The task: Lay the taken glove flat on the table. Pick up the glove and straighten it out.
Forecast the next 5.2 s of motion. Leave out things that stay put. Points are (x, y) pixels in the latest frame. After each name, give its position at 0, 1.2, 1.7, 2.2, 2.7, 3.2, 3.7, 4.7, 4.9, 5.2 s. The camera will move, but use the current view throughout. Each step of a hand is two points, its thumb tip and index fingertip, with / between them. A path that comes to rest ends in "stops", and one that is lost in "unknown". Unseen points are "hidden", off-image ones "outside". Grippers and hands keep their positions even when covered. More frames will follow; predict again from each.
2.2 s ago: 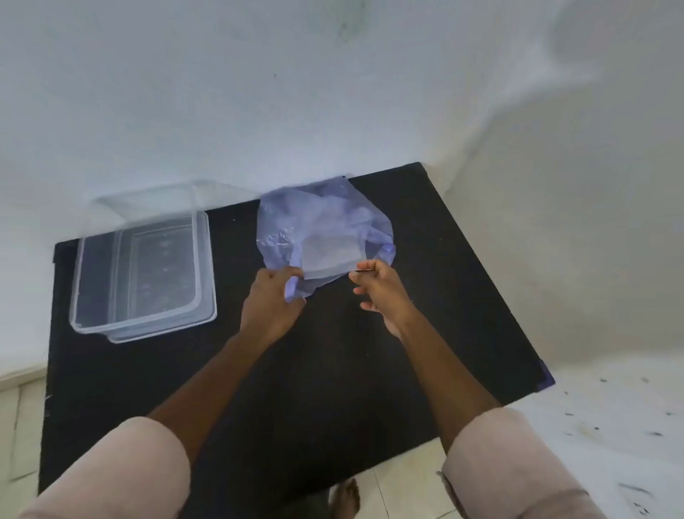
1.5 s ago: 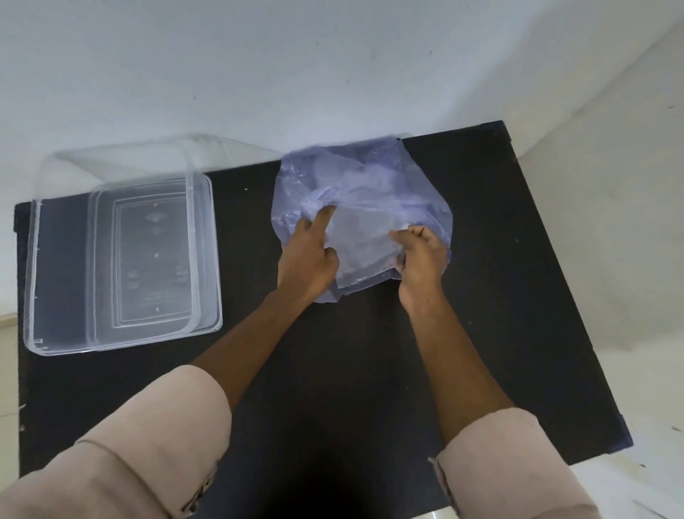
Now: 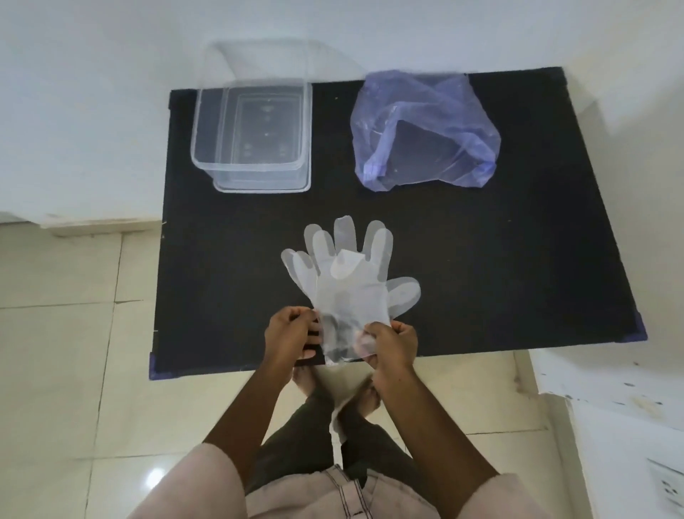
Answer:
transparent plastic glove: (355, 291) (322, 270) (319, 267) (324, 267) (360, 210) (385, 163) (370, 159) (327, 206) (343, 208) (372, 183)
transparent plastic glove: (344, 294) (324, 278) stops
left hand: (310, 313)/(313, 315) (284, 313)/(283, 308) (313, 346)/(299, 303) (321, 355)/(306, 313) (320, 343)/(309, 305) (335, 167)/(312, 84) (350, 106)/(357, 98) (286, 108)/(294, 107) (299, 113)/(308, 120) (331, 123)/(331, 112)
right hand: (365, 327)/(376, 325) (302, 312)/(312, 315) (317, 273)/(340, 289) (338, 270)/(345, 270) (383, 155)/(379, 162) (376, 102)/(374, 120) (414, 47)/(424, 1) (398, 105)/(393, 118) (407, 107)/(400, 117) (432, 88)/(422, 95)

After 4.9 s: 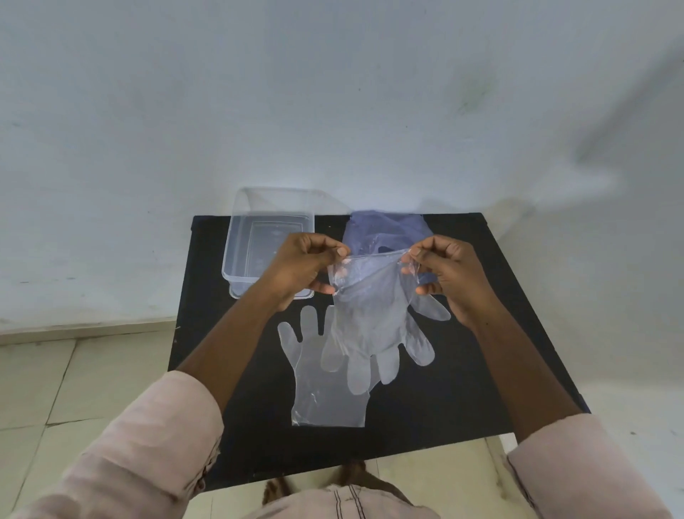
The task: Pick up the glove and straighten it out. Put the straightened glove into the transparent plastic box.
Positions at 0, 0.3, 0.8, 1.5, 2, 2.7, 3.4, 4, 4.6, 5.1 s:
transparent plastic glove: (374, 312) (392, 295) (403, 289) (383, 279) (329, 263) (273, 174) (268, 196) (273, 203) (265, 127) (275, 198)
left hand: (346, 250)/(349, 254) (366, 257)/(362, 249) (373, 239)/(374, 242) (358, 218)/(359, 224) (306, 201)/(311, 204) (246, 135)/(256, 136) (249, 216)/(251, 226) (248, 192)/(255, 198) (230, 94)/(242, 105) (261, 221)/(262, 231)
right hand: (415, 250)/(410, 255) (427, 239)/(422, 243) (438, 234)/(435, 238) (427, 224)/(424, 227) (362, 214)/(359, 215) (305, 138)/(297, 135) (288, 222)/(287, 229) (296, 192)/(292, 198) (298, 100)/(291, 102) (285, 218)/(285, 227)

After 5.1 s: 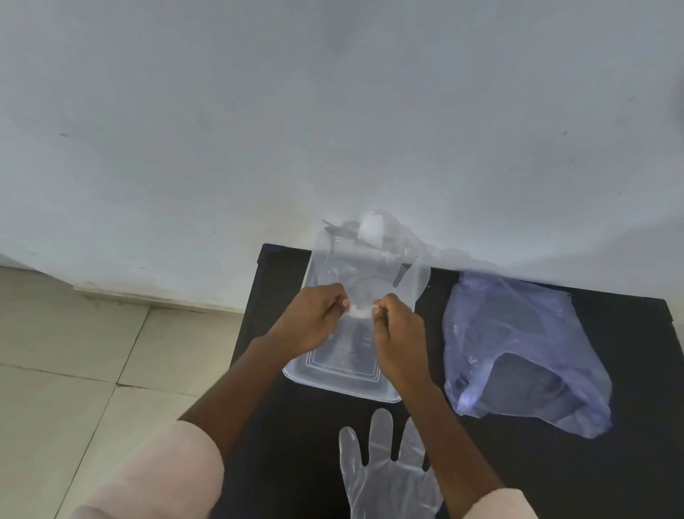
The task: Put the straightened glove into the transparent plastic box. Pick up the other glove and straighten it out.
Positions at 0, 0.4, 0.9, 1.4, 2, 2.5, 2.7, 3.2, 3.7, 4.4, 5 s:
transparent plastic glove: (369, 268) (357, 300) (356, 313) (356, 312) (356, 335) stops
transparent plastic glove: (391, 484) (391, 484) (391, 484) (391, 484) (391, 484) (391, 484) (391, 484) (395, 492) (406, 496) (405, 512) outside
left hand: (344, 300)/(342, 312) (335, 348)/(333, 337) (329, 368)/(327, 353) (339, 351)/(350, 334) (401, 345)/(410, 342) outside outside outside outside outside outside
right hand: (377, 304)/(375, 315) (357, 349)/(357, 328) (369, 377)/(366, 360) (366, 353)/(356, 332) (434, 356)/(427, 351) outside outside outside outside outside outside

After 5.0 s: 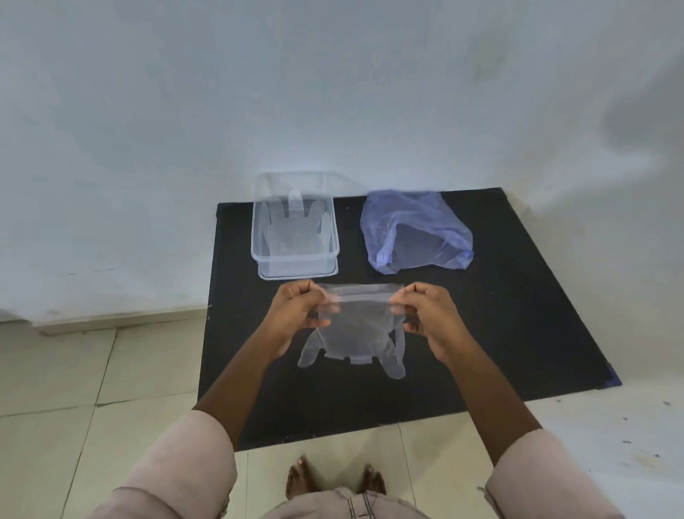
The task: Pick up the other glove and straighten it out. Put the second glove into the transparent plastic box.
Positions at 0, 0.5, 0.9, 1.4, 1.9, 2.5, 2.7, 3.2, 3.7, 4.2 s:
transparent plastic glove: (356, 326) (344, 305) (342, 278) (305, 193) (295, 147) (299, 217) (298, 222) (300, 235) (302, 239) (298, 230)
left hand: (325, 295)/(327, 303) (320, 252)/(322, 256) (319, 228)/(324, 235) (272, 143)/(282, 136) (261, 130)/(266, 133) (278, 215)/(283, 224) (280, 223)/(286, 231) (284, 255)/(288, 245) (286, 262)/(287, 258) (290, 238)/(295, 226)
right hand: (396, 299)/(393, 302) (381, 259)/(380, 260) (375, 228)/(369, 236) (329, 138)/(323, 138) (318, 128)/(312, 131) (305, 212)/(303, 217) (305, 213)/(305, 220) (309, 245)/(310, 246) (318, 256)/(317, 255) (304, 237)/(299, 230)

